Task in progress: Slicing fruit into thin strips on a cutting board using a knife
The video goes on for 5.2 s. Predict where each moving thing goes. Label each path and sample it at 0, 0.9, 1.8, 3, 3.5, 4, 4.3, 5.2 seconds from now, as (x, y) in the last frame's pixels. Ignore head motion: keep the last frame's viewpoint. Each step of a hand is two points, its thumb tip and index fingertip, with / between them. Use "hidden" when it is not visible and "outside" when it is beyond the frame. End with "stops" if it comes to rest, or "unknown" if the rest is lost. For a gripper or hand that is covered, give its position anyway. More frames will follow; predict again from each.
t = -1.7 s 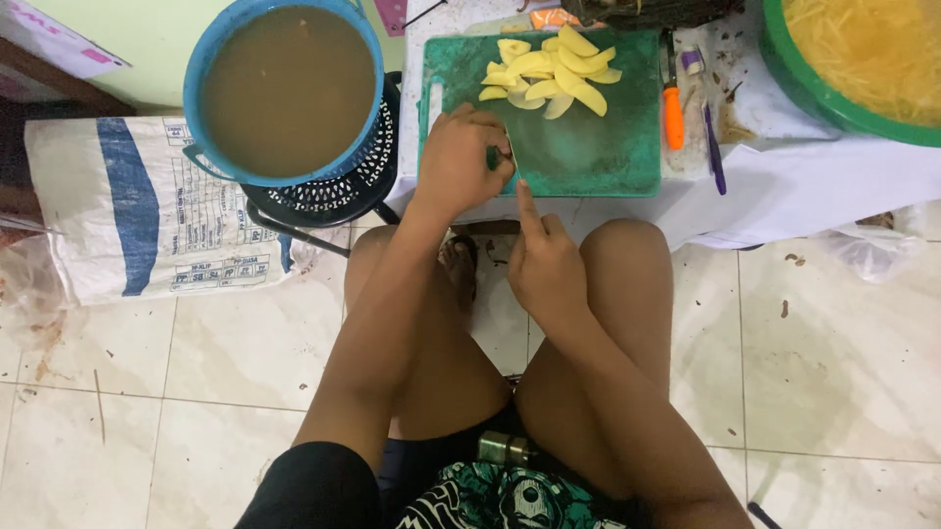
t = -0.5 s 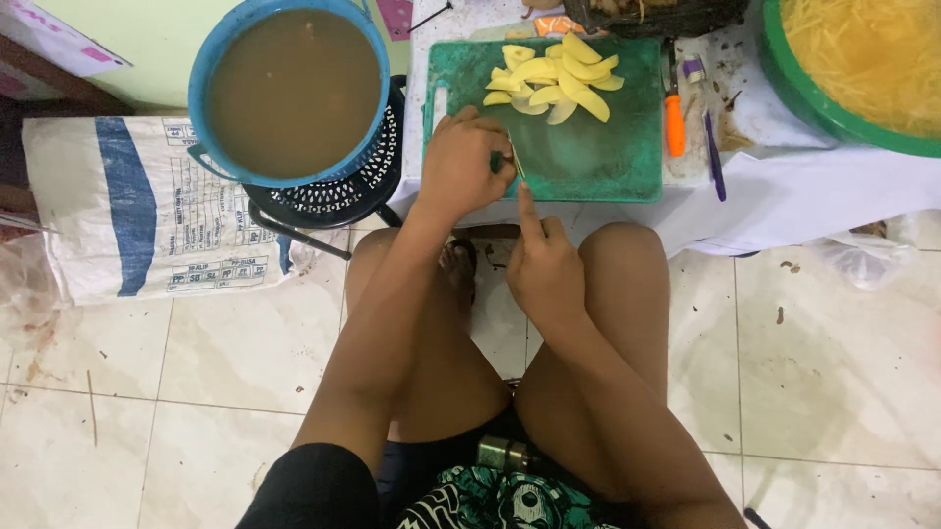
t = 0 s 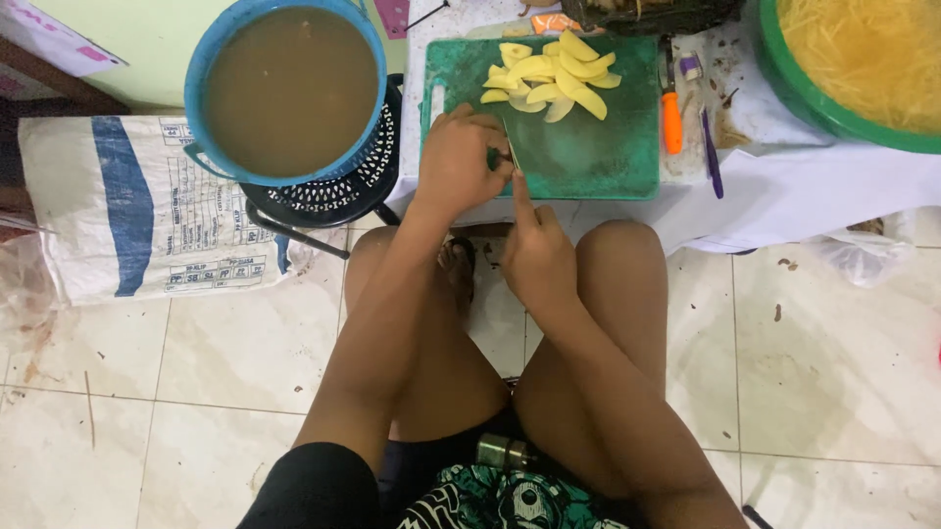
right hand: (525, 224)/(520, 173) (528, 231)/(518, 185) (534, 224)/(531, 176) (535, 237)/(534, 188) (524, 236)/(515, 187) (520, 222)/(514, 173) (530, 227)/(527, 178) (517, 233)/(510, 182)

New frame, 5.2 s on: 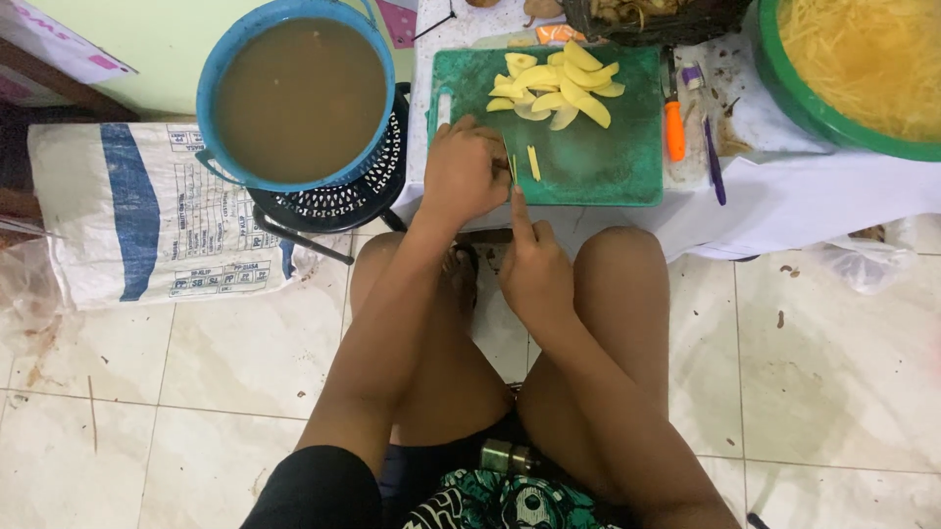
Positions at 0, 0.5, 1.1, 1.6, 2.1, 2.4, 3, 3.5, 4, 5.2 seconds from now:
black-handled kitchen knife: (515, 178) (531, 171) (516, 177) (514, 172) (539, 169) (508, 181) (551, 183) (547, 188) (612, 161) (534, 180)
small bunch of thin yellow fruit strips: (534, 162) (534, 162) (539, 161) (539, 161) (539, 161) (539, 161) (561, 159) stops
left hand: (499, 172)/(502, 171) (502, 169)/(505, 171) (494, 170)/(492, 167) (499, 173)/(499, 167) (498, 170)/(504, 165) (467, 146)/(480, 146) (541, 182)/(554, 170) (549, 179)/(560, 168) (546, 130)/(556, 106) (484, 150)/(496, 126)
right hand: (522, 239)/(517, 189) (541, 235)/(538, 186) (535, 236)/(524, 194) (531, 231)/(520, 185) (550, 229)/(545, 182) (530, 238)/(517, 194) (562, 241)/(553, 191) (555, 234)/(545, 199) (607, 195)/(629, 162) (545, 217)/(550, 179)

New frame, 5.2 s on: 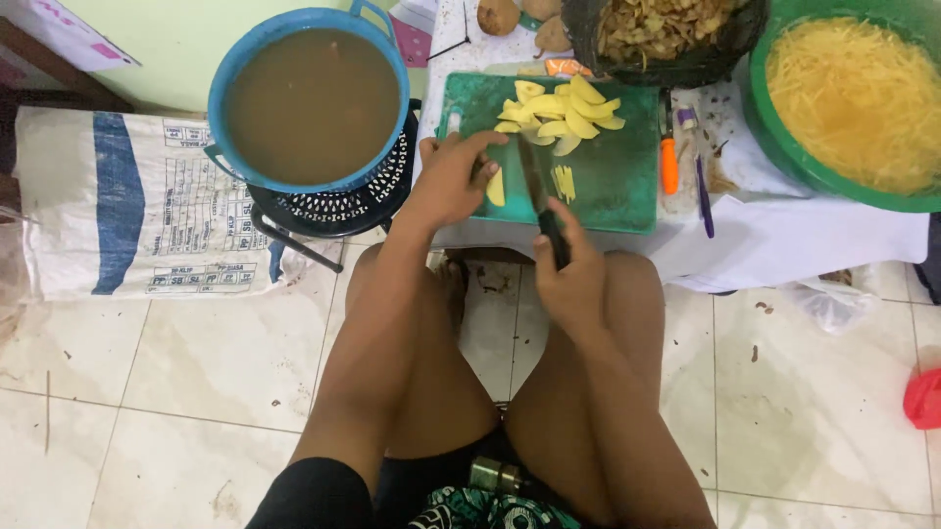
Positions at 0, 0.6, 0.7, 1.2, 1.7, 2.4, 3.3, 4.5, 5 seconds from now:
black-handled kitchen knife: (540, 201) (526, 199) (525, 194) (526, 196) (523, 191) (531, 196) (530, 188) (522, 186) (524, 200)
yellow fruit slice: (496, 187) (514, 186) (516, 185) (517, 187) (517, 188) (517, 189) (516, 187) hidden (516, 188)
left hand: (491, 169)/(504, 147) (507, 184)/(507, 179) (503, 186)/(505, 183) (506, 190)/(512, 187) (508, 191)/(514, 186) (507, 191)/(509, 190) stops
right hand: (548, 237)/(554, 201) (533, 241)/(533, 200) (535, 241)/(533, 200) (536, 247)/(530, 207) (534, 246)/(529, 203) (541, 250)/(538, 210) (537, 241)/(539, 198) (530, 241)/(529, 197) (532, 254)/(531, 212)

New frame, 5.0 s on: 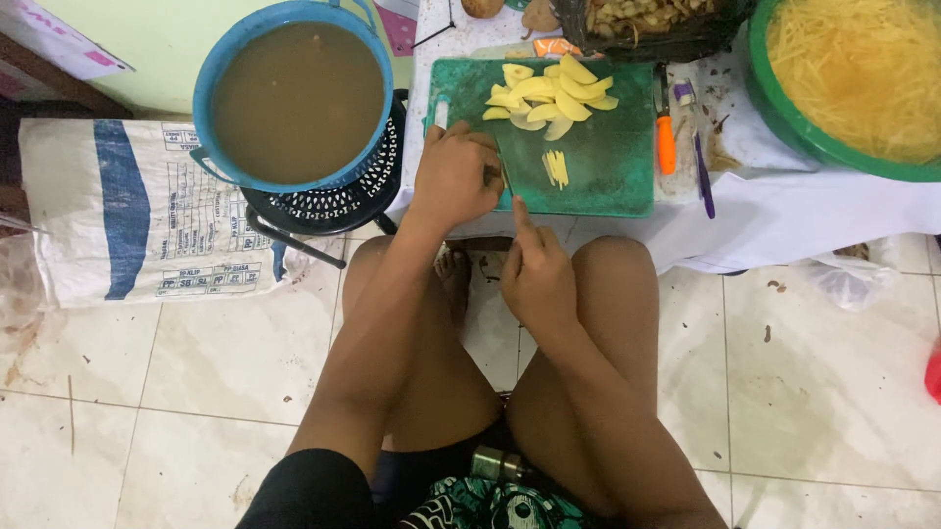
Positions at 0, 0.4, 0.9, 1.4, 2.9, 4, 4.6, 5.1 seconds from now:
black-handled kitchen knife: (512, 188) (507, 188) (508, 174) (507, 187) (502, 184) (500, 184) (500, 177) (489, 192)
left hand: (498, 177)/(495, 177) (498, 179)/(496, 176) (493, 179)/(492, 178) (492, 178)/(492, 178) (488, 179)/(493, 174) (474, 165)/(478, 166) (489, 181)/(489, 176) (448, 147)/(467, 145)

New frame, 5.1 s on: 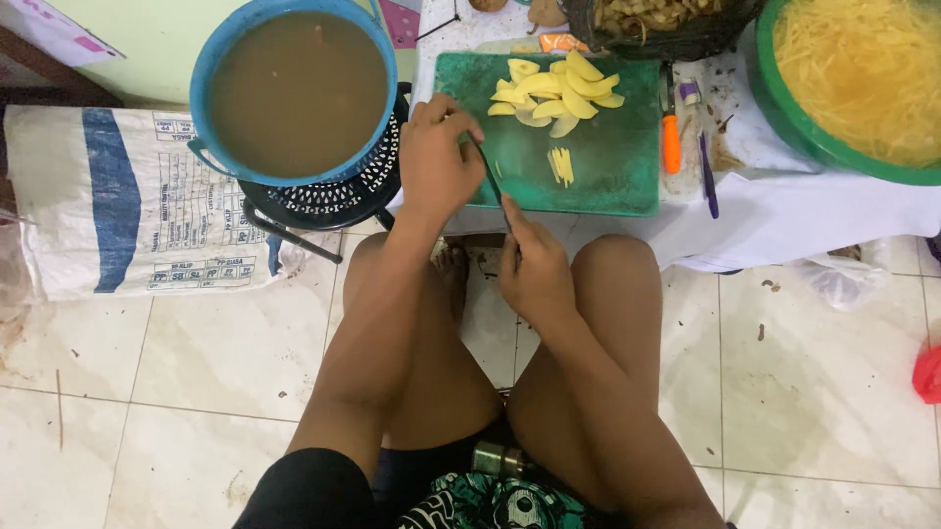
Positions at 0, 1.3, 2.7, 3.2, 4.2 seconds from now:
black-handled kitchen knife: (497, 191) (561, 198) (625, 172) (626, 172) (533, 196)
yellow fruit slice: hidden hidden hidden (538, 111) (508, 170)
left hand: (456, 144)/(475, 143) (539, 190)/(561, 187) (585, 113)/(556, 101) (561, 105)/(563, 99) (498, 186)/(503, 180)
right hand: (511, 240)/(509, 194) (561, 242)/(551, 200) (623, 214)/(639, 169) (621, 211)/(646, 171) (543, 232)/(541, 191)

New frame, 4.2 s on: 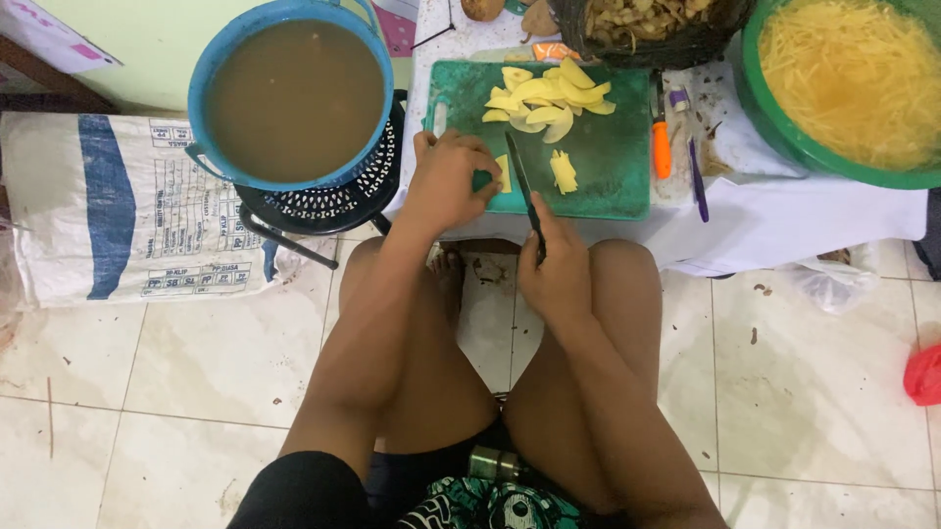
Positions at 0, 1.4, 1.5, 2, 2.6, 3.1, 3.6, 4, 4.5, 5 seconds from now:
black-handled kitchen knife: (528, 198) (517, 189) (516, 184) (529, 188) (516, 186) (523, 186) (512, 186) (510, 176) (512, 185) (508, 185)
right hand: (537, 234)/(535, 193) (529, 247)/(521, 204) (524, 243)/(520, 198) (538, 244)/(536, 202) (526, 240)/(521, 198) (529, 242)/(528, 202) (522, 242)/(518, 198) (521, 230)/(518, 185) (522, 241)/(519, 198) (516, 239)/(518, 192)

